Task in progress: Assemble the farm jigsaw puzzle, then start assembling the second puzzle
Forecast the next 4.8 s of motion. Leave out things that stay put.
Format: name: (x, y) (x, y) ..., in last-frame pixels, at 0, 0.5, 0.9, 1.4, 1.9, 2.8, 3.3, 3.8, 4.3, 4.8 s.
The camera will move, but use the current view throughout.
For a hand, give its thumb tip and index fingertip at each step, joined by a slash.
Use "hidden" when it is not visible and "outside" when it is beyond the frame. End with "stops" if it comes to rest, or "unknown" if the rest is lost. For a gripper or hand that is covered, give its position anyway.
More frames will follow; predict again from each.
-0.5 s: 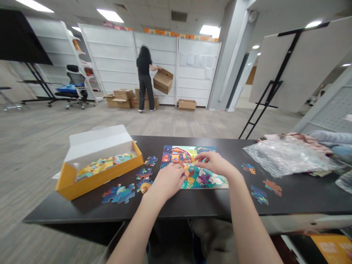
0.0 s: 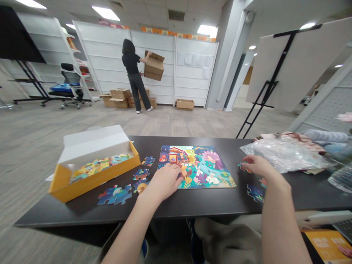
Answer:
blue and orange puzzle piece: (244, 167) (244, 167) (239, 159) (186, 155) (185, 156) (183, 157) stops
left hand: (183, 177)/(183, 177) (182, 176)/(182, 177) (182, 176)/(182, 177) (182, 177)/(181, 177) (182, 178)/(181, 176) (188, 175)/(184, 167) (186, 173)/(184, 165) (186, 174)/(185, 166) (186, 173)/(186, 168) (186, 173)/(185, 169)
right hand: (243, 164)/(242, 162) (244, 168)/(247, 166) (238, 157)/(240, 156) (188, 153)/(188, 153) (187, 151)/(186, 153) (188, 155)/(183, 156) (187, 156)/(183, 156) (189, 152)/(186, 153) (189, 156)/(185, 157) (188, 157)/(182, 154)

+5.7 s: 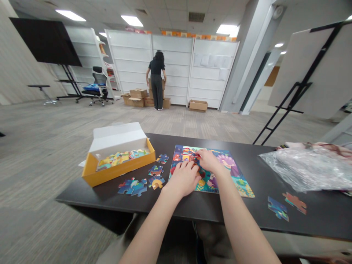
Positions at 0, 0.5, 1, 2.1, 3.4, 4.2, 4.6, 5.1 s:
blue and orange puzzle piece: (196, 158) (198, 160) (199, 155) (202, 160) (205, 155) stops
right hand: (201, 158)/(194, 155) (202, 158)/(196, 158) (196, 149)/(195, 151) (196, 154)/(197, 152) (207, 152)/(206, 151) (206, 160)/(206, 155) stops

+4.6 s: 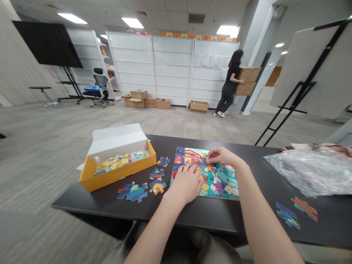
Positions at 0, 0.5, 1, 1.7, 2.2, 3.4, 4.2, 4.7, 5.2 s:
blue and orange puzzle piece: (208, 160) (208, 160) (211, 160) (210, 162) (220, 157) (216, 160) hidden hidden hidden
reddish-brown puzzle piece: (305, 208) (305, 208) (305, 208) (305, 208) (305, 208) (305, 208) (305, 208) (303, 202) (300, 196)
left hand: (203, 178)/(202, 173) (203, 178)/(202, 173) (204, 178)/(202, 173) (205, 178)/(202, 171) (214, 175)/(212, 164) (210, 163)/(209, 161) (209, 159)/(210, 161) (208, 153)/(211, 151) (199, 141)/(201, 139)
right hand: (208, 163)/(208, 159) (208, 163)/(208, 160) (211, 157)/(210, 157) (210, 161)/(210, 160) (226, 158)/(223, 161) (222, 168)/(220, 169) (235, 170)/(231, 169) (303, 210)/(298, 198) (286, 185)/(291, 192)

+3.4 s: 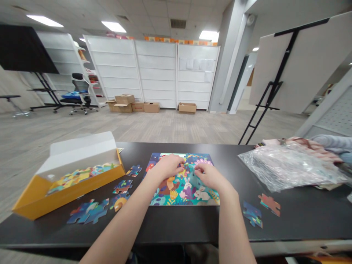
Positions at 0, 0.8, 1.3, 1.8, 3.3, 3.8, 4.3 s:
reddish-brown puzzle piece: (269, 204) (269, 204) (269, 199) (261, 196) (160, 175) stops
left hand: (183, 168)/(184, 166) (182, 164)/(186, 165) (180, 157)/(185, 156) (163, 148)/(167, 145) (147, 181)/(152, 178) (150, 181)/(155, 177) (152, 182)/(157, 176)
right hand: (196, 172)/(194, 173) (205, 174)/(203, 172) (269, 207)/(266, 194) (250, 185)/(256, 191) (165, 170)/(164, 169) (162, 175)/(161, 173) (164, 175)/(162, 172)

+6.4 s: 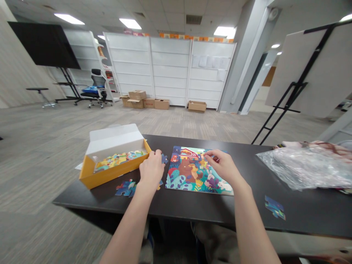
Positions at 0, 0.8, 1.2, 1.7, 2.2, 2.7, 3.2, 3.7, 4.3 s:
small blue patterned puzzle piece: (164, 159) (186, 159) (201, 156) (198, 150) (191, 154) (192, 157) (194, 156) (196, 157) (200, 156)
left hand: (163, 162)/(161, 155) (186, 158)/(183, 157) (188, 161)/(187, 159) (176, 169)/(177, 166) (178, 170)/(177, 166) stops
right hand: (206, 156)/(204, 159) (193, 161)/(190, 158) (203, 156)/(204, 154) (199, 150)/(197, 145) (192, 153)/(192, 150) (192, 154)/(192, 153) (194, 154)/(195, 153) (196, 155)/(196, 154) (199, 150)/(198, 152)

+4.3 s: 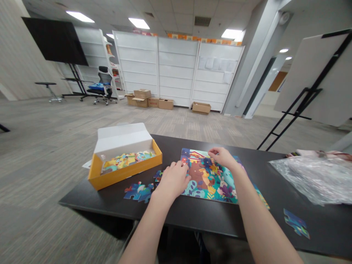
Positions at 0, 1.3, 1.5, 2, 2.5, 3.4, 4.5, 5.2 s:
dark multicolored puzzle piece: (158, 175) (158, 175) (158, 175) (167, 172) (192, 154) (197, 157) (194, 156) hidden
blue puzzle piece with yellow arch: hidden (167, 190) (167, 190) (167, 190) (167, 190) (167, 190) (166, 181) (183, 168)
left hand: (189, 176)/(188, 172) (155, 173)/(158, 168) (158, 181)/(162, 169) (162, 172)/(167, 170) (177, 166)/(182, 157) (172, 173)/(174, 168) (163, 181)/(167, 176) (179, 167)/(183, 165)
right hand: (209, 154)/(208, 155) (206, 160)/(206, 159) (206, 158)/(207, 159) (193, 160)/(192, 157) (191, 155)/(192, 151) (196, 159)/(194, 158) (194, 156)/(194, 157) (183, 170)/(180, 164)

